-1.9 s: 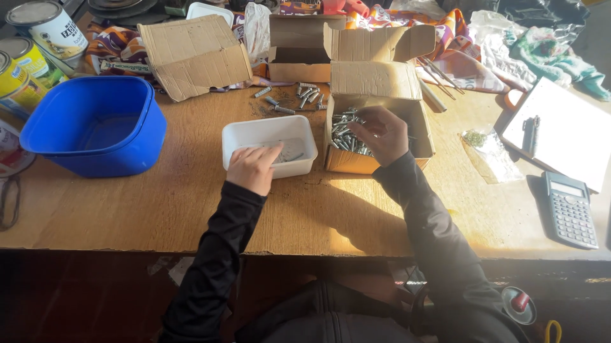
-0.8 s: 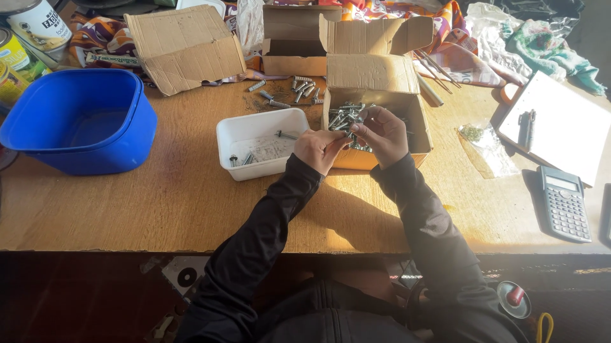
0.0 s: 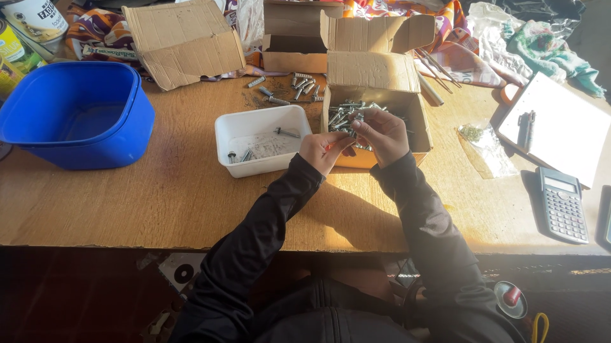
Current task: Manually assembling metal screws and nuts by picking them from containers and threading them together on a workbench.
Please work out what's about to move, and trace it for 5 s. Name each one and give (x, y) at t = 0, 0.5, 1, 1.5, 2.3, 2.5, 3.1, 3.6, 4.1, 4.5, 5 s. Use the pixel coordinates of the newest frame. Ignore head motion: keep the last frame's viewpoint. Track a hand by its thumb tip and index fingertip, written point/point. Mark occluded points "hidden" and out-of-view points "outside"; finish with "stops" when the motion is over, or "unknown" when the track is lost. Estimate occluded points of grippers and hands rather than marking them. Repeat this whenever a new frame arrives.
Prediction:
white plastic tub: (264, 139) (264, 139) (264, 139) (264, 139) (267, 140) (268, 140) (268, 155) (264, 153) (268, 146) stops
metal screw with washer: (355, 128) (354, 124) (352, 126) (346, 130) (378, 130) (379, 129) hidden hidden hidden hidden hidden
metal screw with washer: (287, 132) (287, 132) (287, 132) (287, 132) (287, 132) (287, 132) (287, 132) (276, 174) (298, 140) (343, 122) (340, 125)
left hand: (354, 139)/(358, 143) (353, 136)/(358, 141) (353, 137)/(357, 137) (356, 144)/(350, 140) (269, 165)/(269, 158) (268, 171)/(272, 169) (265, 188)/(272, 187) (264, 187)/(271, 186) (274, 173)/(274, 161) (347, 132)/(343, 125) (347, 136)/(345, 132)
right hand: (352, 123)/(351, 115) (362, 118)/(355, 114) (358, 120)/(350, 118) (341, 133)/(343, 135) (365, 128)/(370, 125) (369, 126)/(373, 120) (304, 161)/(300, 161) (291, 166)/(292, 164) (308, 143)/(304, 133) (346, 122)/(347, 121) (344, 121)/(346, 118)

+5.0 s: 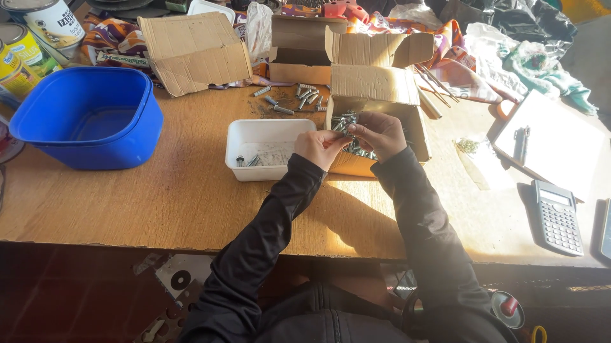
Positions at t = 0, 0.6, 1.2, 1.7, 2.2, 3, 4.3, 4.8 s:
metal screw with washer: hidden hidden hidden hidden hidden hidden (328, 121) (341, 125)
left hand: (351, 140)/(349, 137) (349, 135)/(346, 131) (348, 137)/(348, 133) (341, 129)/(352, 121) (351, 135)/(349, 123) (273, 153)/(258, 142) (328, 126)/(324, 114) (340, 128)/(333, 125)
right hand: (348, 126)/(350, 123) (348, 130)/(348, 126) (342, 134)/(342, 125) (343, 132)/(347, 123) (343, 127)/(346, 119) (296, 168)/(298, 148) (316, 161)/(322, 150) (343, 132)/(349, 119)

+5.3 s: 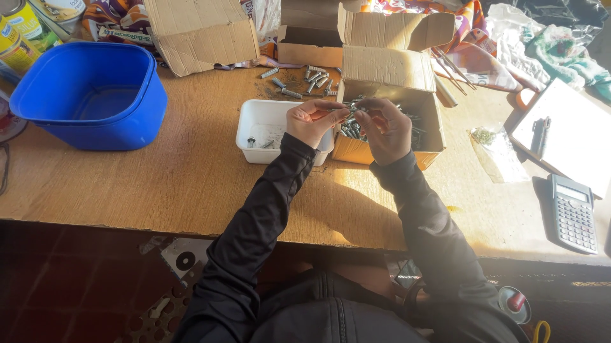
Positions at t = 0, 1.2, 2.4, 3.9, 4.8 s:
metal screw with washer: (347, 109) (347, 109) (325, 89) hidden hidden
left hand: (352, 110)/(343, 105) (352, 110)/(344, 105) (322, 92)/(321, 87) (260, 129)/(256, 125) (268, 142)/(269, 142)
right hand: (355, 112)/(357, 106) (353, 114)/(357, 108) (354, 120)/(364, 91) (312, 154)/(315, 138) (311, 167)/(308, 166)

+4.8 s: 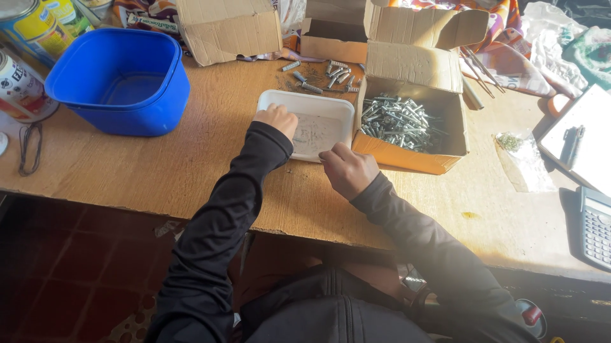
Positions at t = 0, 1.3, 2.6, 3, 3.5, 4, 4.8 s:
metal screw with washer: hidden hidden hidden (293, 156) (294, 157) (310, 136) (377, 127)
left hand: (286, 133)/(287, 133) (374, 127)/(372, 121) (301, 155)/(299, 152) (298, 145)/(299, 145) (293, 156)/(295, 156) (310, 143)/(307, 128) (378, 137)/(374, 133)
right hand: (329, 160)/(326, 159) (378, 116)/(373, 110) (366, 129)/(365, 122) (328, 171)/(331, 167) (327, 172)/(328, 170) (329, 166)/(332, 161) (385, 116)/(375, 111)

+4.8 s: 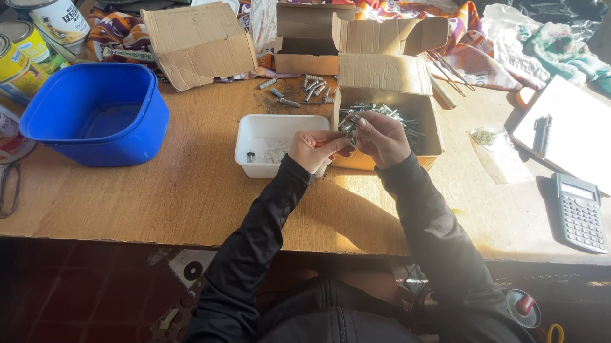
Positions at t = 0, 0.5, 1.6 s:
left hand: (352, 142)/(349, 139) (348, 138)/(349, 133) (255, 151)/(254, 152)
right hand: (357, 121)/(347, 117) (345, 129)/(340, 121) (397, 107)/(403, 105)

